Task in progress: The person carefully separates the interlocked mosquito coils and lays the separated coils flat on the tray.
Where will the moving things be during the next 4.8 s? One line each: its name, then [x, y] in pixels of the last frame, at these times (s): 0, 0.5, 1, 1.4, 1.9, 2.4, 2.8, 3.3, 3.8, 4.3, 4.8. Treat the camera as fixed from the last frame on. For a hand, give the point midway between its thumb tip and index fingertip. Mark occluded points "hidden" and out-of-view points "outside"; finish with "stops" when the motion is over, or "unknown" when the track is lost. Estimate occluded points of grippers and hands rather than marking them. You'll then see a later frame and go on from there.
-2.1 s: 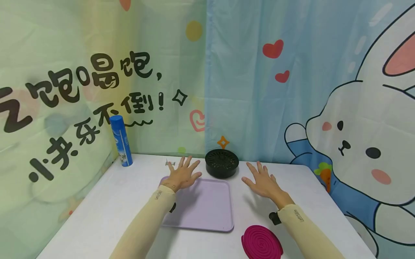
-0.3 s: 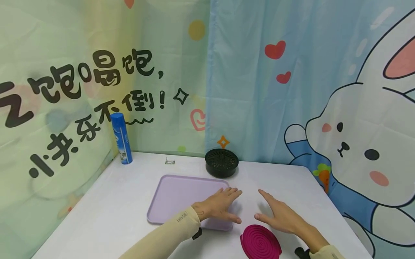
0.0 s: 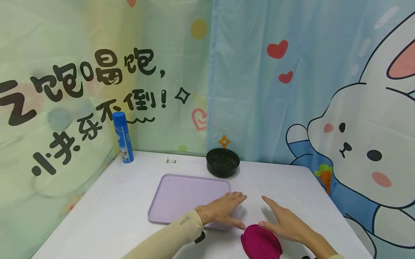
left hand: [249, 208] [253, 217] [253, 226] [254, 229] [257, 235] [257, 238] [256, 236] [257, 237] [258, 233] [257, 228] [257, 221]
right hand: [263, 208] [266, 221] [267, 231] [267, 234] [265, 237] [264, 236] [263, 236] [264, 237] [266, 234] [269, 229] [273, 223]

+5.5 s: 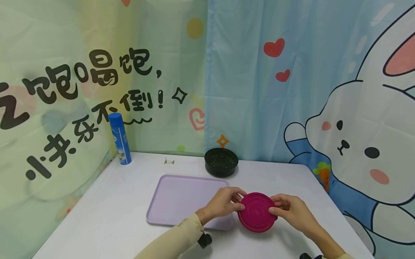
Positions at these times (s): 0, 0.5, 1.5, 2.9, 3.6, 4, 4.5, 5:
magenta spiral mosquito coil: [256, 212] [252, 193] [249, 188] [247, 189] [246, 191] stops
magenta spiral mosquito coil: [257, 212] [254, 193] [250, 188] [249, 189] [248, 192] stops
left hand: [249, 200] [244, 188] [240, 181] [238, 180] stops
right hand: [271, 203] [270, 188] [270, 187] [267, 190] stops

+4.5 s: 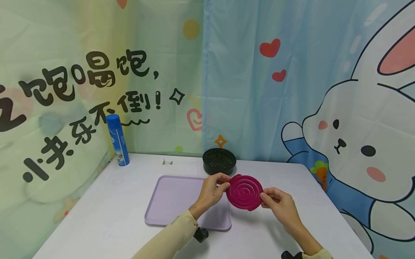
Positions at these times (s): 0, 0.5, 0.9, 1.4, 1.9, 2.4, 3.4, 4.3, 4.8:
magenta spiral mosquito coil: [244, 192] [243, 192] [243, 193] [241, 196] [243, 201] [246, 194] [240, 192] [238, 189] [236, 186]
magenta spiral mosquito coil: [246, 193] [244, 192] [244, 193] [242, 196] [244, 201] [248, 195] [243, 195] [241, 193] [240, 191]

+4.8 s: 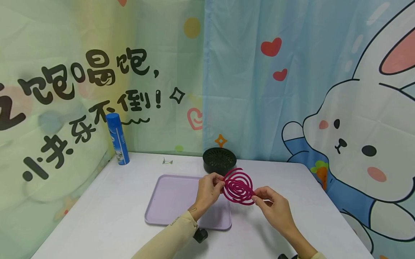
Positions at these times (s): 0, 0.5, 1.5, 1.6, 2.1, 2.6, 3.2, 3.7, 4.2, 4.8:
magenta spiral mosquito coil: [237, 186] [237, 186] [239, 190] [239, 190] [239, 190] [239, 193] [238, 194] [237, 192] stops
magenta spiral mosquito coil: [240, 191] [240, 191] [244, 193] [244, 193] [247, 193] [248, 194] [247, 195] [248, 192] stops
left hand: [229, 179] [230, 179] [232, 177] [232, 177] [234, 176] [237, 176] [239, 180] [235, 179] [232, 182] [235, 183]
right hand: [257, 193] [256, 191] [258, 191] [259, 191] [262, 191] [263, 191] [262, 191] [263, 189] stops

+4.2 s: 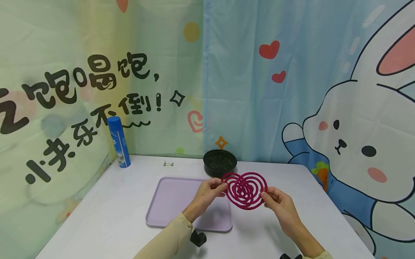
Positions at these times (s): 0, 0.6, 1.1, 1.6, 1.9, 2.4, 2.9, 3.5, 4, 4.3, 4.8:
right hand: [265, 189] [264, 187] [264, 186] [264, 184] [264, 184] [264, 185] [263, 184] [260, 186] [254, 188] stops

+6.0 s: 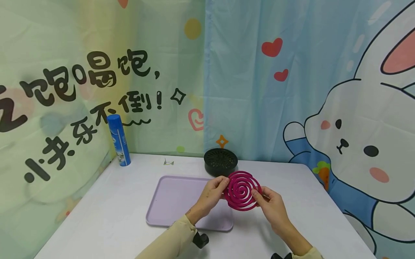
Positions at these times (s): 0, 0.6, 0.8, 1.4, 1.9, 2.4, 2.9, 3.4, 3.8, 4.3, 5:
magenta spiral mosquito coil: [241, 190] [241, 191] [241, 191] [241, 191] [241, 192] [237, 194] [237, 195] stops

